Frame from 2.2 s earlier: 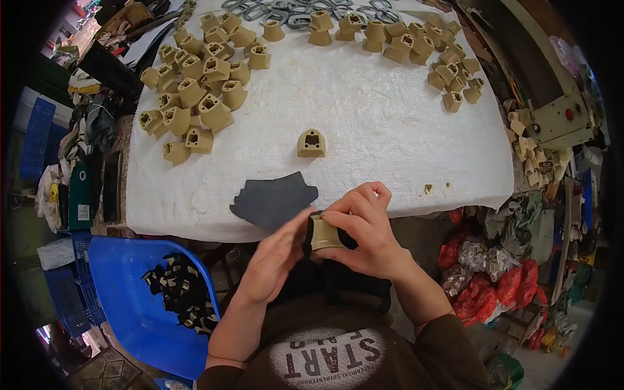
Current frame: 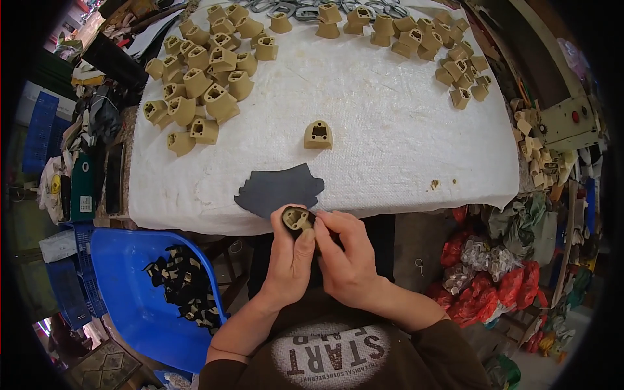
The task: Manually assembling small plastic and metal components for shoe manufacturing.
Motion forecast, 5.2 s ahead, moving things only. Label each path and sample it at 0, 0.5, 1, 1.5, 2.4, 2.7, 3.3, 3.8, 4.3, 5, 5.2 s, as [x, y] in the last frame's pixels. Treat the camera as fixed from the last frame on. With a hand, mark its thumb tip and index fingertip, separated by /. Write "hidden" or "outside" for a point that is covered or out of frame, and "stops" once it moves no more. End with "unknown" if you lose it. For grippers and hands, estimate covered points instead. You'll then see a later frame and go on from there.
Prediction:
tan heel wrapped in black leather: [297, 220] [320, 247] [303, 245] [321, 256] [341, 252] [358, 264] [312, 249] [323, 222] [330, 259] [305, 242] [269, 251]
left hand: [306, 230]/[300, 208] [317, 243]/[325, 205] [291, 222]/[323, 202] [322, 256]/[337, 232] [325, 253]/[331, 222] [336, 274]/[340, 231] [313, 237]/[316, 213] [317, 242]/[299, 195] [318, 251]/[325, 209] [303, 229]/[318, 206] [296, 230]/[302, 208]
right hand: [319, 247]/[313, 224] [337, 261]/[319, 209] [334, 247]/[325, 226] [335, 274]/[321, 227] [332, 223]/[311, 226] [317, 236]/[327, 250] [326, 231]/[303, 216] [340, 214]/[326, 187] [338, 211]/[324, 210] [330, 227]/[303, 213] [312, 234]/[295, 209]

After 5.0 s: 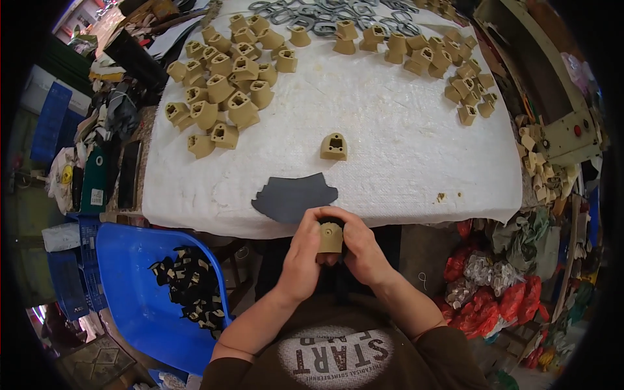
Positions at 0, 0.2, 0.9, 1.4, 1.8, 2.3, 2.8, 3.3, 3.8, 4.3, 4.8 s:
tan heel wrapped in black leather: [331, 237] [316, 239] [199, 249] [155, 250] stops
tan plastic heel: [333, 147] [333, 147] [333, 147] [333, 147] [334, 126] [371, 167] [333, 245] [335, 241] [333, 232] [340, 226] [329, 240]
dark grey leather piece: [293, 200] [293, 200] [281, 200] [289, 213] [300, 209] [299, 214] [301, 230] [301, 230] [313, 228] [324, 227] [352, 250]
left hand: [318, 233]/[332, 213] [311, 234]/[317, 214] [189, 268]/[179, 257] [293, 218]/[307, 197] [285, 206]/[302, 187] [281, 213]/[305, 193] [303, 230]/[328, 205] [305, 232]/[327, 204] [304, 235]/[319, 210] [319, 237]/[320, 204] [338, 246]/[350, 233]
right hand: [343, 233]/[318, 219] [326, 238]/[311, 214] [301, 209]/[303, 204] [327, 209]/[324, 200] [339, 155]/[337, 126] [361, 183]/[377, 144] [332, 254]/[344, 229] [334, 249]/[344, 222] [340, 246]/[338, 221] [343, 241]/[342, 217] [332, 262]/[331, 238]

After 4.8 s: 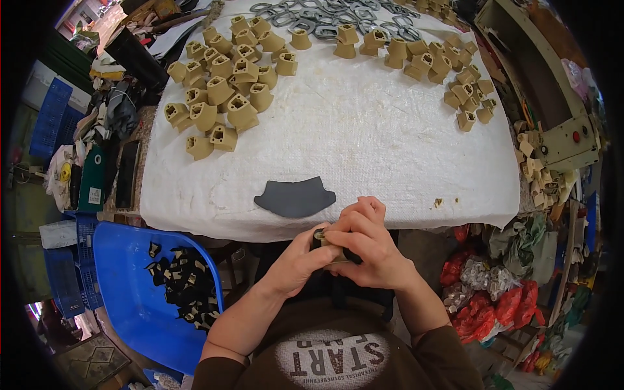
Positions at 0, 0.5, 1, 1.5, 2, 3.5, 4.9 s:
tan plastic heel: [326, 244] [344, 247] [337, 253] [320, 253] [319, 248] [321, 247] [331, 257]
dark grey leather piece: [349, 254] [361, 250] [355, 252] [338, 243] [331, 243] [328, 236] [325, 245]
left hand: [335, 250]/[347, 238] [332, 263]/[327, 253] [341, 270]/[325, 266] [327, 259]/[327, 247] [332, 256]/[325, 229] [303, 221]/[335, 219] [328, 254]/[334, 230]
right hand: [329, 266]/[328, 242] [333, 263]/[340, 235] [332, 269]/[333, 244] [329, 278]/[324, 248] [339, 250]/[338, 245] [336, 255]/[330, 243] [339, 240]/[317, 234]

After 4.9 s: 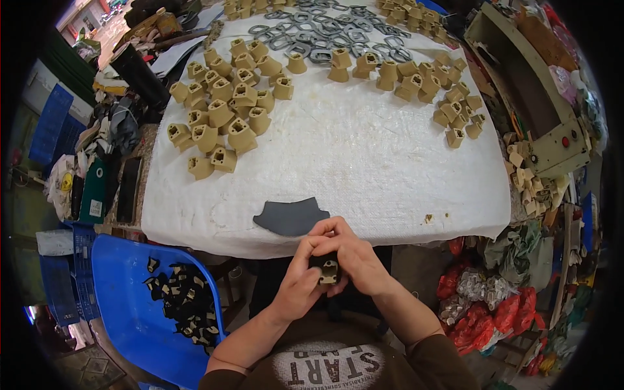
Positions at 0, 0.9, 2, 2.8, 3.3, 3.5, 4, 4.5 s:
tan plastic heel: [327, 270] [317, 254] [308, 246] [327, 255] [309, 254] [289, 249] [196, 264] hidden
dark grey leather piece: [321, 259] [313, 249] [308, 232] [331, 241] [313, 240] [298, 239] [192, 256] hidden
left hand: [324, 268]/[329, 246] [315, 259]/[321, 236] [307, 254]/[310, 220] [311, 242]/[332, 234] [289, 240]/[310, 231] [273, 239]/[292, 228] [190, 261]/[188, 253] [190, 296]/[176, 291]
right hand: [333, 254]/[313, 249] [323, 261]/[308, 238] [334, 242]/[327, 220] [346, 238]/[315, 233] [324, 246]/[310, 233] [326, 232]/[318, 221] [301, 234]/[299, 221] [293, 228]/[289, 218]

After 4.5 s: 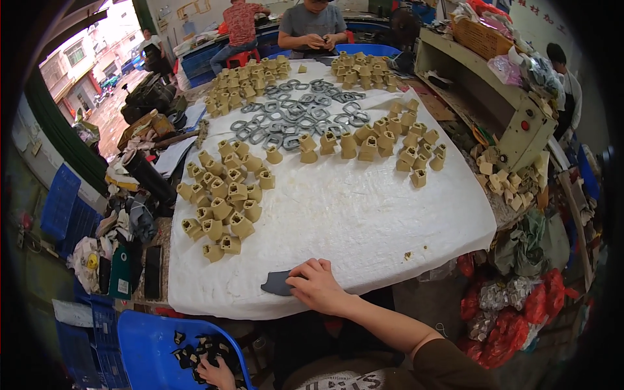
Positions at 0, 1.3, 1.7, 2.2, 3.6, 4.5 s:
dark grey leather piece: [280, 283] [277, 283] [276, 282] [277, 283] [288, 279] [298, 284]
left hand: [217, 362]/[203, 358] [280, 311]/[277, 300] [295, 312]/[292, 293] [298, 314]/[292, 295] [292, 313]/[282, 294] [222, 234]/[197, 214]
right hand: [295, 291]/[290, 283] [290, 287]/[292, 283] [291, 282]/[292, 279] [292, 278]/[294, 276] [306, 289]/[304, 280] [240, 256]/[227, 207]

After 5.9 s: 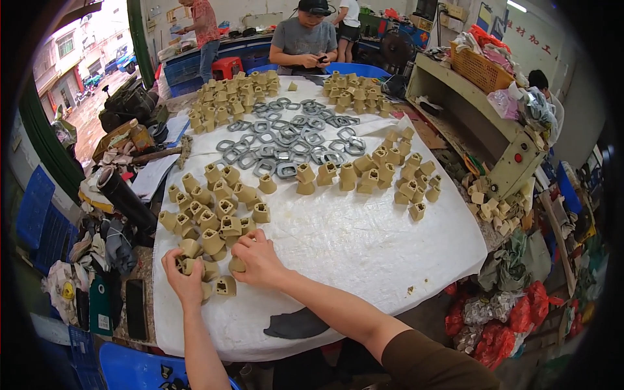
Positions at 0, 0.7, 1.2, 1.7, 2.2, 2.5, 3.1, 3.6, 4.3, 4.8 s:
handful of tan plastic heels: [194, 266] [237, 237] [312, 237] [311, 256] [306, 254] [303, 253] [306, 256] [299, 258] [271, 283] [271, 283]
handful of tan plastic heels: [240, 258] [327, 232] [341, 257] [344, 257] [334, 267] [338, 259] [338, 259] [340, 261] [324, 267] [324, 267]
tan plastic heel: [225, 286] [225, 286] [225, 286] [225, 286] [225, 286] [225, 286] [225, 286] [225, 286] [210, 268] [212, 268]
left hand: [197, 263]/[182, 253] [238, 250]/[217, 231] [322, 263]/[309, 227] [322, 258]/[310, 226] [299, 257]/[288, 223] [296, 250]/[297, 222] [294, 254]/[292, 232] [301, 262]/[285, 227] [239, 275]/[219, 254] [233, 274]/[229, 267]
right hand: [238, 273]/[237, 254] [320, 241]/[325, 222] [336, 286]/[329, 246] [344, 257]/[341, 223] [331, 262]/[324, 243] [323, 276]/[321, 273] [329, 290]/[321, 285] [334, 296]/[322, 284] [256, 245]/[247, 205] [249, 230]/[234, 206]

